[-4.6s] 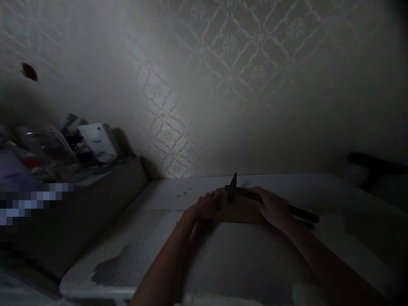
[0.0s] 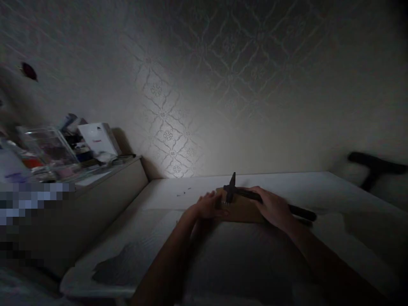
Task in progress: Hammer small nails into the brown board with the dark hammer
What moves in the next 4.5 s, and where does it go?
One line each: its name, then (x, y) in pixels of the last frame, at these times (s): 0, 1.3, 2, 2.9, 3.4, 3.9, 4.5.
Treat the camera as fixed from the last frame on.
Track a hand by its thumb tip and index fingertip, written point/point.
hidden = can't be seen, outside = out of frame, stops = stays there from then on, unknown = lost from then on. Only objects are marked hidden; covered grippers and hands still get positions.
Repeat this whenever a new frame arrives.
dark hammer: (266, 200) (276, 205) stops
small nail: (178, 196) (178, 196) hidden (234, 200) (234, 198) (236, 200) (230, 202)
left hand: (228, 217)/(222, 194) (220, 201)/(213, 189) (180, 196)/(178, 195) (239, 201)/(233, 205) (235, 196)/(234, 202) (229, 222)/(223, 196) (230, 224)/(226, 198)
right hand: (255, 199)/(248, 192) (262, 199)/(261, 198) (247, 201)/(242, 198) (236, 201)/(236, 203) (237, 200)/(235, 198) (240, 202)/(236, 201) (234, 202)/(230, 204)

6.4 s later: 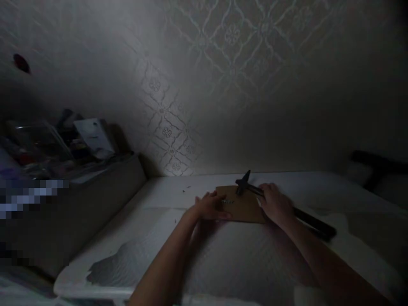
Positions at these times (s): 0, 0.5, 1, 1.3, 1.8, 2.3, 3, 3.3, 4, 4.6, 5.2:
dark hammer: (277, 203) (273, 202) (273, 199) (273, 199) (270, 201) (271, 199) (272, 200) (273, 198) stops
right hand: (259, 194)/(260, 192) (254, 197)/(251, 192) (255, 196)/(251, 190) stops

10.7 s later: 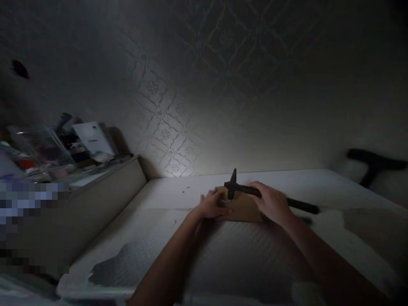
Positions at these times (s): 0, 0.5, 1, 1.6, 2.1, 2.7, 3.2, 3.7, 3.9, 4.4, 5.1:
dark hammer: (268, 195) (268, 195) (280, 203) (281, 204) (281, 205) (281, 205) (281, 205) (281, 205) (281, 205) (280, 204) (271, 196)
small nail: (183, 191) (183, 191) (183, 191) hidden hidden (202, 185) (229, 195) (232, 197) stops
right hand: (253, 195)/(247, 189) (253, 195)/(248, 189) (261, 195)/(260, 193) (256, 192)/(255, 188) (246, 198)/(243, 196) (243, 200)/(240, 200) (243, 204)/(239, 204) (243, 204)/(240, 204) (243, 203)/(240, 202) (262, 197)/(266, 196) (256, 193)/(253, 189)

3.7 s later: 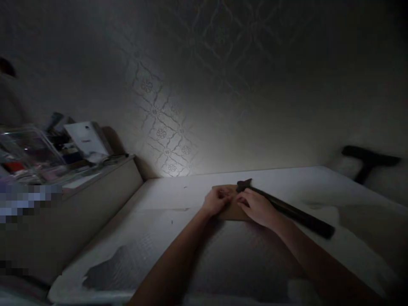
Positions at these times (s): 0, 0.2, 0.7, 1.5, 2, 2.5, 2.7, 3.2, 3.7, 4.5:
dark hammer: (277, 203) (277, 203) (277, 202) (267, 194) (265, 196) (265, 195) (264, 194) (267, 192) stops
left hand: (230, 199)/(229, 193) (231, 200)/(229, 194) (226, 194)/(225, 192) (226, 218)/(219, 191) (227, 218)/(219, 190) (226, 219)/(220, 191) (227, 217)/(222, 192) (228, 200)/(227, 197) stops
right hand: (240, 203)/(237, 203) (240, 202)/(238, 201) (259, 196)/(263, 195) (253, 192)/(250, 187) (250, 193)/(247, 187) (251, 193)/(247, 187) stops

